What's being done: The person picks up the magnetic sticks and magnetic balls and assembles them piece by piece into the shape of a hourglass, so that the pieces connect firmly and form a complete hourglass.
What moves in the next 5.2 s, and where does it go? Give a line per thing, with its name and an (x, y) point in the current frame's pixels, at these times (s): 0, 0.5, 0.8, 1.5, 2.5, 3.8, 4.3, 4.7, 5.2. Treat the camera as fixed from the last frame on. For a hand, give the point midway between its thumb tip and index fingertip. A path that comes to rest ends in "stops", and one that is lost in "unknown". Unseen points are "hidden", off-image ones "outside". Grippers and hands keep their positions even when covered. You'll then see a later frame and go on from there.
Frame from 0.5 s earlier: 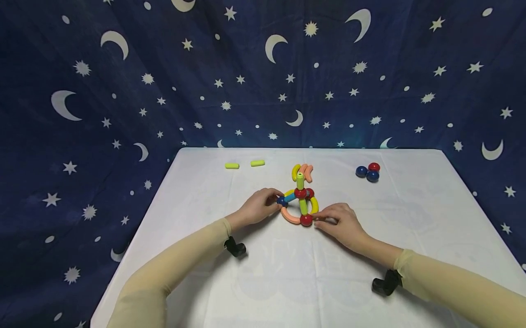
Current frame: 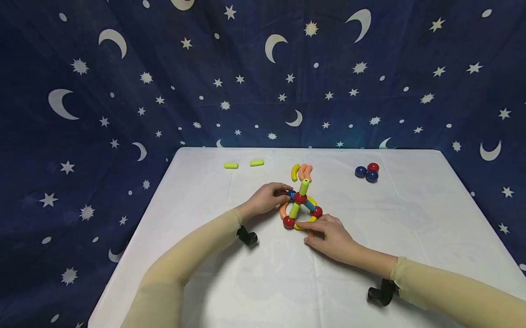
lime green magnetic stick: (231, 166) (231, 166) (232, 166) (233, 166) (241, 176) (293, 191) stops
left hand: (293, 195) (283, 186) (249, 169) (231, 166) (243, 177) (294, 193) stops
right hand: (304, 234) (322, 212) stops

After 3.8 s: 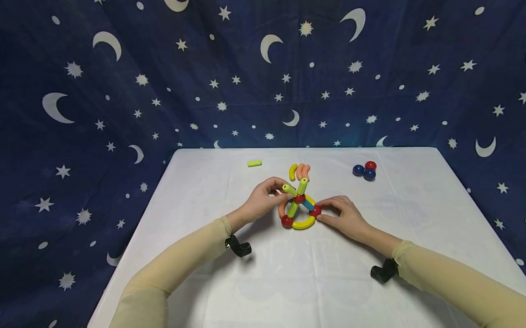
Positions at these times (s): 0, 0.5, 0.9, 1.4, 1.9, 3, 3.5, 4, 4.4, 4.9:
dark blue magnetic ball: (369, 175) (369, 175) (369, 175) (369, 175) (369, 175) (370, 175) (372, 178) (343, 163) (295, 171) (285, 176)

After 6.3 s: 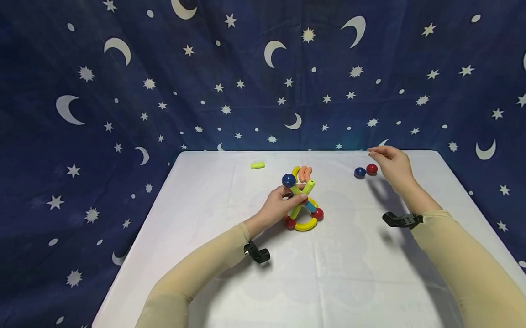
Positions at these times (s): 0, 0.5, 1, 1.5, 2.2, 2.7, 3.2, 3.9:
red magnetic ball: (372, 169) (372, 169) (372, 169) (380, 163) (341, 165) (318, 174) (315, 176) (314, 177)
right hand: (373, 150) (380, 165) (377, 168) (384, 162) (344, 165) (321, 175) (318, 177) (318, 170)

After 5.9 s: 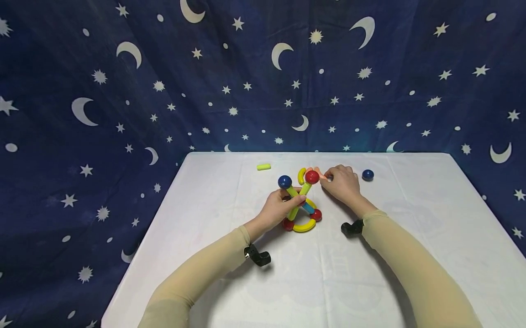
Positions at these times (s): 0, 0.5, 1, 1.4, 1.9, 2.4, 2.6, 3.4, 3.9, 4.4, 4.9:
peach curved magnetic stick: (321, 175) (332, 191) (328, 188) (328, 186) (330, 182) (311, 155) (302, 158) (293, 168) (295, 169) stops
right hand: (327, 179) (340, 196) (335, 192) (337, 188) (338, 184) (319, 154) (309, 156) (299, 167) stops

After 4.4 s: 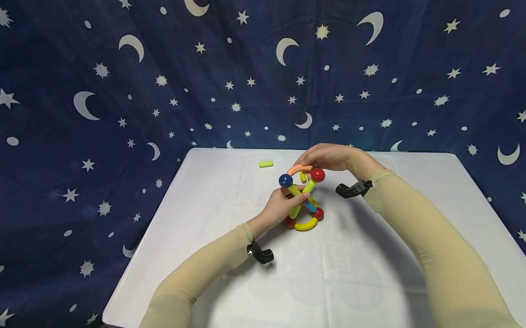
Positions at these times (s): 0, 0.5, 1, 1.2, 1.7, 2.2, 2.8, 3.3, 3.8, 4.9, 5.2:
lime green magnetic stick: (294, 190) (293, 191) (293, 190) (293, 190) (294, 190) (290, 191) (289, 192) (289, 191) (291, 185) (305, 183) (306, 182)
dark blue magnetic ball: (285, 180) (284, 182) (284, 182) (284, 182) (284, 182) (280, 183) (280, 182) (279, 182) (282, 173) (304, 168) (305, 169)
red magnetic ball: (317, 175) (318, 175) (318, 175) (318, 175) (318, 175) (313, 172) (314, 177) (314, 177) (317, 178) (322, 186) (323, 186)
peach curved magnetic stick: (299, 169) (298, 170) (299, 170) (299, 169) (300, 169) (294, 169) (295, 170) (294, 170) (301, 168) (320, 172) (321, 172)
left hand: (310, 192) (310, 192) (310, 192) (310, 192) (310, 192) (307, 192) (306, 195) (302, 196) (301, 200) (289, 177) (265, 162)
right hand: (300, 167) (301, 169) (303, 160) (319, 158) (322, 212) (318, 212) (318, 213) (304, 189) (306, 191) (312, 195) (313, 194)

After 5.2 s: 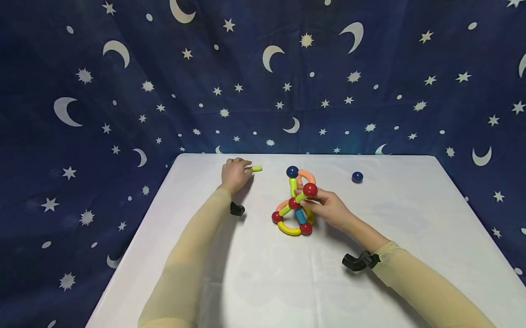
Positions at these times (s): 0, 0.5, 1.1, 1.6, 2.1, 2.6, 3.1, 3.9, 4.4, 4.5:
lime green magnetic stick: (256, 169) (256, 170) (268, 183) (281, 195) (288, 198) (288, 199) stops
left hand: (253, 166) (256, 171) (270, 185) (284, 198) (291, 201) (281, 189) (293, 188) (309, 168) (312, 183) (311, 183)
right hand: (300, 197) (300, 199) (299, 198) (299, 198) (300, 198) (299, 200) (302, 200) (301, 201) (307, 215) (308, 226)

